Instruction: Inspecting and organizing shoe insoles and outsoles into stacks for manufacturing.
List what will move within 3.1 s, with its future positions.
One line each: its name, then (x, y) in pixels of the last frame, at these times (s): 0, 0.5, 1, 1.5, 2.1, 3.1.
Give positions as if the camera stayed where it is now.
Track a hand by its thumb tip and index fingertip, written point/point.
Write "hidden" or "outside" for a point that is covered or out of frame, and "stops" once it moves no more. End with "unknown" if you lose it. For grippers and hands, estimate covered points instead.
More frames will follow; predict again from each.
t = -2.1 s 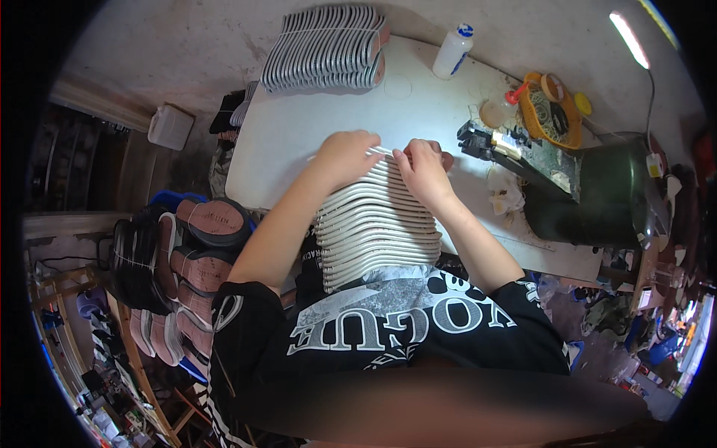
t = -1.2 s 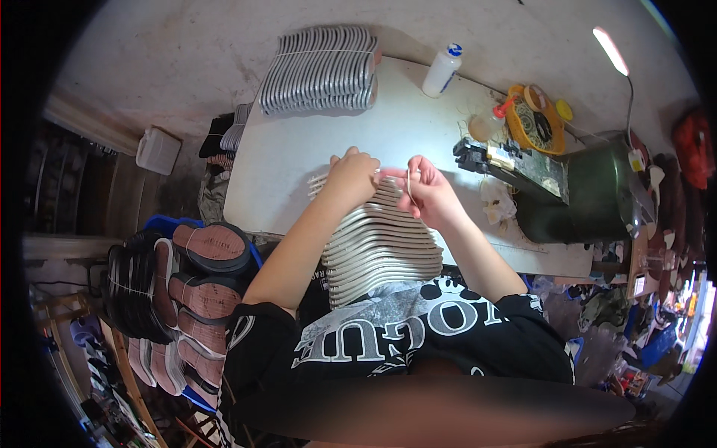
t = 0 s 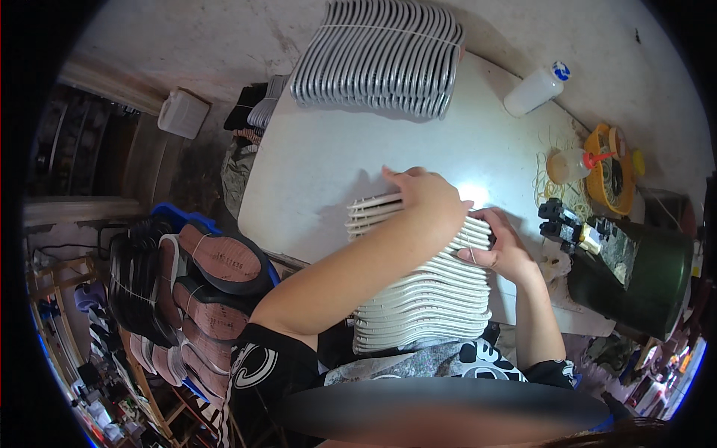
bundle of white insoles: (423, 280) (392, 286) (380, 288) (399, 231) (401, 231) (360, 6)
left hand: (469, 201)/(435, 196) (379, 220)/(346, 226) (343, 214)/(319, 226) (348, 199)/(338, 174) (324, 224)/(322, 205) (212, 363)/(202, 325)
right hand: (460, 257)/(469, 222) (454, 336)/(475, 274) (435, 319)/(464, 268) (463, 227)/(466, 206) (441, 288)/(454, 244) (374, 221)/(333, 111)

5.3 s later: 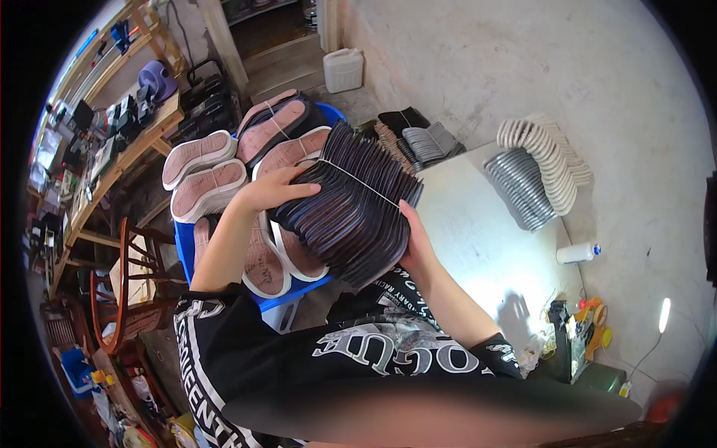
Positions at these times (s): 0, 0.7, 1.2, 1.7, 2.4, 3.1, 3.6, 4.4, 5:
bundle of black insoles: (350, 204) (474, 281) (484, 257) (487, 239) (486, 245) (483, 245) (475, 243) (484, 240) (498, 252)
pink insole with dark edging: hidden hidden hidden hidden hidden hidden hidden (500, 298) (537, 320)
pale rubber band: (358, 181) (493, 285) (496, 262) (515, 253) (495, 277) hidden hidden hidden hidden
left hand: (317, 187)/(314, 173) (501, 262)/(504, 250) (432, 265)/(419, 263) (454, 199)/(430, 183) (476, 189)/(466, 177) (511, 281)/(518, 270) (492, 298)/(493, 282) (484, 293)/(499, 286) (555, 292)/(553, 290)
right hand: (404, 199)/(380, 200) (476, 314)/(443, 309) (475, 287)/(436, 297) (472, 270)/(486, 271) (445, 274)/(451, 255) (471, 323)/(472, 320) (477, 345)/(476, 346) (492, 320)/(486, 322) (547, 334)/(536, 322)

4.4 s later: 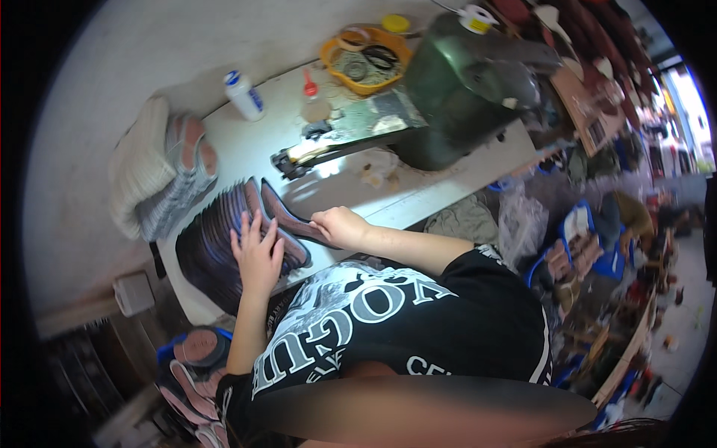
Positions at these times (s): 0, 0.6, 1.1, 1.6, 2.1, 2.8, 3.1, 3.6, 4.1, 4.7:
bundle of black insoles: (224, 244) (244, 239) stops
pink insole with dark edging: (289, 216) (289, 216) (287, 211) (289, 183) (308, 163) (292, 146) (284, 157) (275, 198) (331, 206) (320, 183)
left hand: (279, 243)/(273, 222) (255, 185)/(262, 173) (264, 178)/(271, 161) (265, 143)/(266, 141) (285, 120)/(288, 122) (299, 152)/(294, 134) (294, 159)/(280, 148) (300, 158)/(284, 179) (314, 160)/(307, 198) (305, 140)/(293, 179)
right hand: (315, 228)/(319, 230) (307, 202)/(293, 214) (302, 212)/(303, 226) (310, 195)/(312, 211) (328, 207)/(321, 220) (308, 167)/(295, 177) (311, 158)/(297, 172) (310, 152)/(303, 170) (322, 165)/(315, 177) (328, 198)/(319, 202)

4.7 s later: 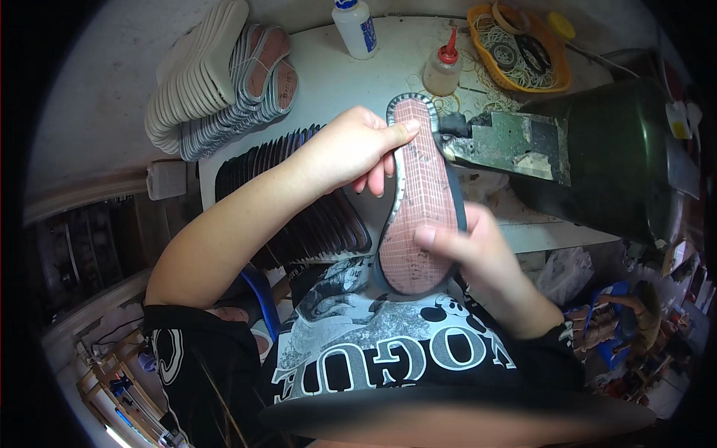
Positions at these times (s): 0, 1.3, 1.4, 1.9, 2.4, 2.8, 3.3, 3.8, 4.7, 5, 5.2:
pink insole with dark edging: (421, 193) (400, 137) (397, 135) (361, 138) (402, 194) (405, 176) (396, 140) (388, 154) (381, 150) stops
pink insole with dark edging: hidden hidden hidden hidden hidden hidden hidden (354, 180) (348, 172) (340, 229) (374, 237)
white bottle with blue label: (354, 28) (354, 28) (354, 28) (354, 28) (354, 28) (354, 28) (354, 28) (369, 23) (374, 18) stops
left hand: (424, 125)/(388, 168) (414, 148)/(421, 120) (414, 137)/(415, 110) (392, 128)/(365, 121) (417, 144)/(392, 176) (408, 159)/(378, 167) (383, 102)/(363, 123) (360, 54)/(337, 41) (326, 191)/(285, 157) (302, 204)/(323, 163) (353, 198)/(365, 162)
right hand: (425, 223)/(409, 215) (401, 183)/(383, 176) (404, 172)/(384, 168) (422, 148)/(399, 150) (417, 192)/(408, 184) (413, 197)/(402, 182) (407, 205)/(398, 203) (403, 200)/(417, 182) (355, 201)/(363, 202) (373, 273)/(355, 251) (391, 253)/(366, 234)

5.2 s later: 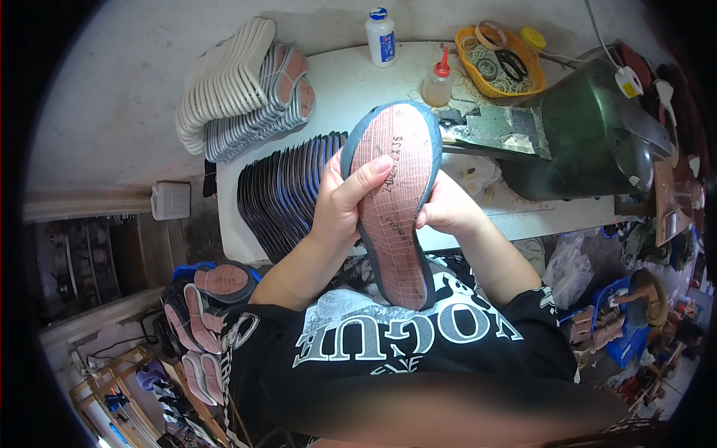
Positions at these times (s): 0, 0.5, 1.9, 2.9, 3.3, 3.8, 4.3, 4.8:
pink insole with dark edging: (394, 204) (410, 166) (395, 132) (440, 183) (418, 141) (413, 135) (402, 130) (380, 163)
left hand: (380, 162)/(386, 140) (392, 110)/(390, 112) (411, 136)/(403, 119) (429, 128)/(398, 166) (415, 101)/(394, 119) (416, 127)/(394, 111) (408, 120)/(399, 99) (407, 131)/(373, 141)
right hand: (411, 210)/(388, 201) (432, 166)/(428, 191) (430, 140)/(407, 145) (446, 211)/(433, 210) (423, 176)/(410, 173) (405, 186)/(390, 189) (423, 147)/(399, 153) (426, 129)/(413, 138)

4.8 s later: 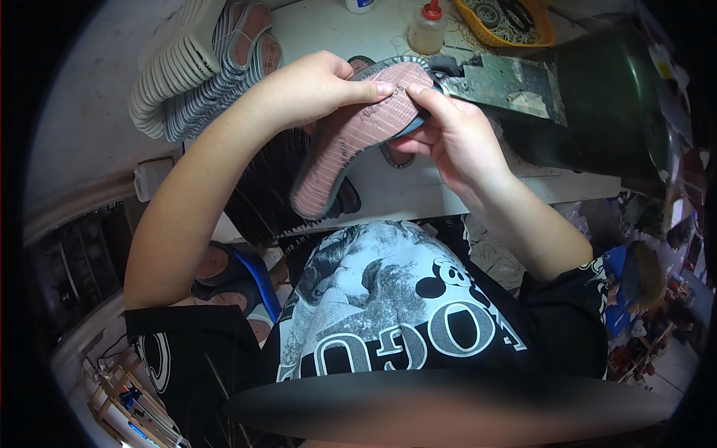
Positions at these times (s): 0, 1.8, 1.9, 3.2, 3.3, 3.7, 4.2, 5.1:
pink insole with dark edging: (358, 132) (358, 101) stops
pink insole with dark edging: hidden (350, 150) (350, 150) (393, 138) (397, 134) (412, 111) (404, 93) (356, 129)
left hand: (391, 93)/(348, 105) (334, 169)/(312, 127) (334, 170)/(313, 129) (371, 90)/(365, 76) (373, 73)/(372, 66) (395, 37)/(397, 43) (408, 93)/(417, 51) (405, 92)/(376, 95)
right hand: (418, 89)/(400, 101) (351, 168)/(354, 159) (351, 168)/(353, 160) (414, 137)/(412, 159) (434, 128)/(411, 153) (430, 176)/(407, 188) (424, 120)/(393, 129) (428, 90)/(406, 106)

